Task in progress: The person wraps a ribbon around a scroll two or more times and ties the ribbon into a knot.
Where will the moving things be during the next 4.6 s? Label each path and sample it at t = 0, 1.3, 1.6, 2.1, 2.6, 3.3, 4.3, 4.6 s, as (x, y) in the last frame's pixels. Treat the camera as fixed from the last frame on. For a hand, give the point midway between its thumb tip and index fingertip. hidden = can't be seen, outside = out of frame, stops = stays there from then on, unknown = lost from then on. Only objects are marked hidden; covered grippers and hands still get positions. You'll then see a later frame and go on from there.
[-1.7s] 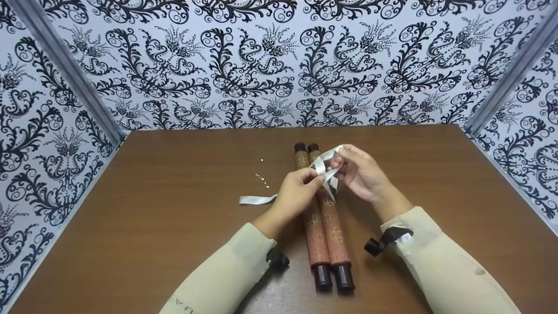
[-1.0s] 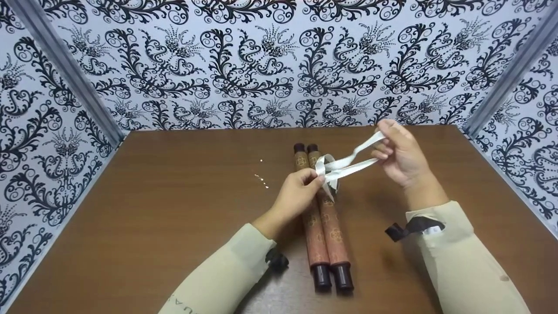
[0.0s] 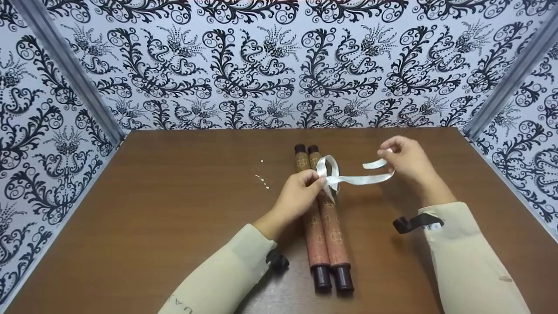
left hand: (327, 184) (327, 182) (326, 180) (319, 173) (321, 175) (322, 184) (328, 187) (323, 185)
right hand: (382, 154) (326, 182) (326, 189) stops

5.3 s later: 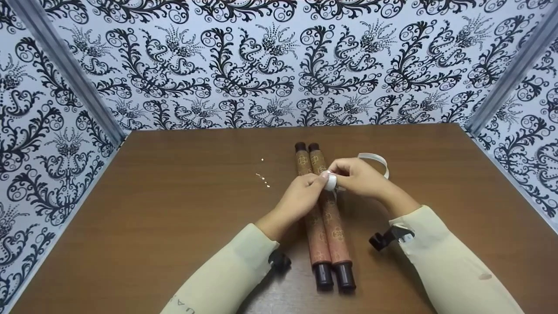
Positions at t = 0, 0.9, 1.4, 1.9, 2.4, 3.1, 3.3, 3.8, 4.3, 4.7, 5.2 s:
white satin ribbon: (330, 181) (320, 186) (318, 180) (317, 185) (317, 191) (317, 191) (316, 190) (317, 182) stops
left hand: (330, 185) (317, 170) (292, 171) (273, 179) (262, 186) (263, 179) (264, 175) (263, 173) (260, 185) (262, 183) (256, 176)
right hand: (329, 182) (327, 181) (329, 183) (336, 188) (344, 191) (348, 195) (348, 194) (350, 187) (349, 190) stops

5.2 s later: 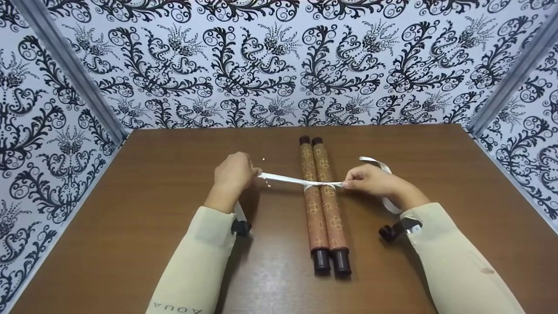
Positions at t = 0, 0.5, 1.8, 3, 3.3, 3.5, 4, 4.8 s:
left hand: (257, 175) (254, 173) (299, 197) (305, 175) (306, 176) (307, 175) (308, 167) (304, 178)

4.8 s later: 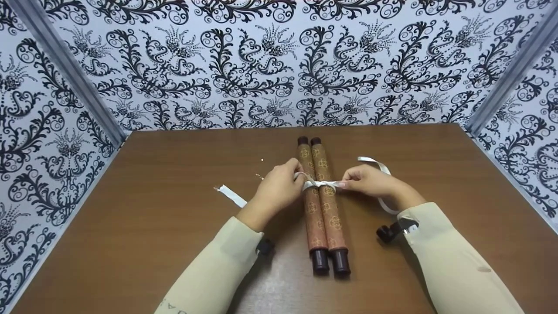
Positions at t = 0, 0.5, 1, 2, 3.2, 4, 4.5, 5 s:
left hand: (303, 179) (316, 178) (314, 166) (307, 171) (312, 173) stops
right hand: (344, 190) (344, 191) (343, 191) (343, 192) (348, 175) (381, 161) (384, 174) (382, 163)

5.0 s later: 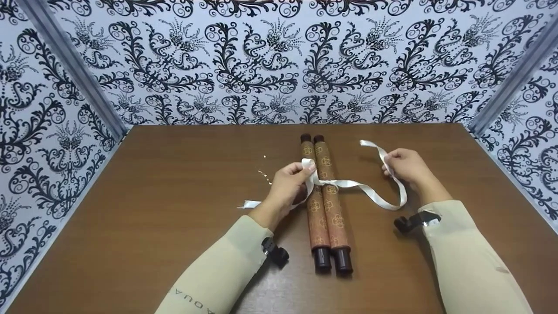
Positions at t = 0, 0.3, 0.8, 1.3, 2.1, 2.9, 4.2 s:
right hand: (386, 162) (383, 157) (370, 143) (341, 127) (294, 143) (315, 160) (318, 171)

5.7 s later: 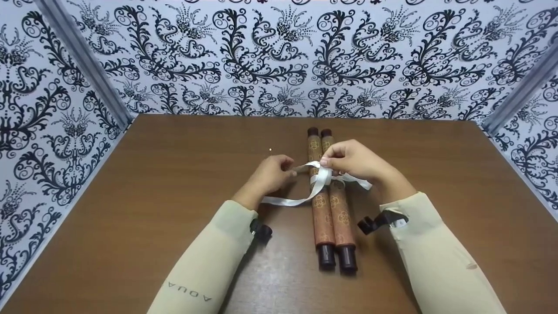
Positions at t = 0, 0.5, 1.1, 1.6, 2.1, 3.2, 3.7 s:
left hand: (296, 171) (297, 183) (302, 177) (316, 180) (341, 208) (356, 288) (377, 282)

